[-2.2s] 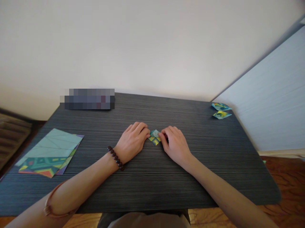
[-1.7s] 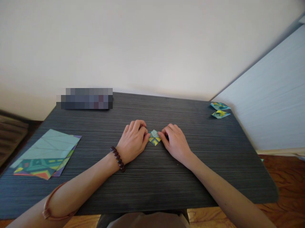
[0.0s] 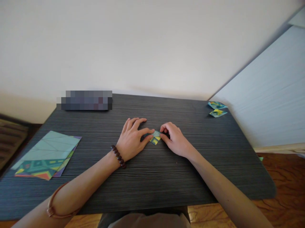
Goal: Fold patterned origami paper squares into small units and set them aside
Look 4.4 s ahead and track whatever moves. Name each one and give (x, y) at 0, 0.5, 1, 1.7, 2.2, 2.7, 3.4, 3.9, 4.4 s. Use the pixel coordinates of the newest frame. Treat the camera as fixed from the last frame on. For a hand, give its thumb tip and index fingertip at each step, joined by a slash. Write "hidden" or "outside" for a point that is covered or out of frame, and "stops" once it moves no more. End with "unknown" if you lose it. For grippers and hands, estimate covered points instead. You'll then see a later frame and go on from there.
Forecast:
folded green and yellow patterned origami paper: (155, 137) (155, 137) (154, 136) (151, 133) (152, 137) (154, 129) (152, 130) (154, 132) (151, 133)
left hand: (151, 135)/(153, 131) (150, 135)/(153, 131) (146, 136)/(153, 135) (145, 134)/(147, 126) (148, 135)/(148, 133) (151, 135)/(149, 130) (151, 135)/(151, 132) (150, 134)/(152, 132) (144, 136)/(149, 135)
right hand: (162, 134)/(161, 132) (162, 134)/(161, 131) (162, 134)/(156, 133) (158, 136)/(157, 131) (156, 135)/(153, 136) (160, 130)/(161, 129) (157, 134)/(159, 132) (158, 134)/(157, 130) (158, 136)/(153, 135)

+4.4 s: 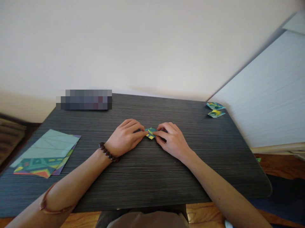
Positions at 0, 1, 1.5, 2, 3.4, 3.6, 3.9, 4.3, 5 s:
right hand: (157, 136)/(153, 135) (155, 132)/(157, 134) (154, 132)/(157, 136) (156, 132)/(160, 131) (155, 136)/(151, 130) (156, 131)/(152, 130) (153, 134)/(152, 133) (156, 133)/(155, 139) (154, 132)/(156, 141)

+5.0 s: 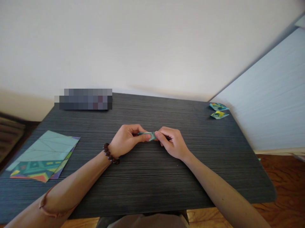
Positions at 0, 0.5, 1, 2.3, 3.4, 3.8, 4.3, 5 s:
left hand: (151, 136)/(148, 138) (148, 129)/(150, 137) (152, 139)/(147, 140) (151, 138)/(152, 133) (151, 133)/(152, 130) (150, 135)/(153, 129) (146, 135)/(141, 139) (145, 137)/(139, 142)
right hand: (157, 134)/(159, 143) (158, 132)/(161, 143) (156, 136)/(159, 144) (159, 134)/(162, 144) (150, 145)/(156, 144) (154, 139)/(158, 145) (154, 138)/(156, 143) (157, 136)/(162, 143)

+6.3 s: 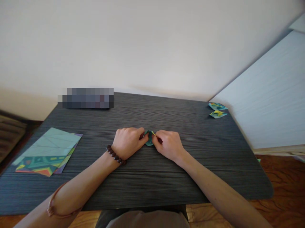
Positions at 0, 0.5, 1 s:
left hand: (148, 134)/(139, 138) (147, 135)/(146, 131) (142, 140)/(148, 133)
right hand: (154, 136)/(158, 142) (155, 135)/(152, 133) (156, 140)/(149, 137)

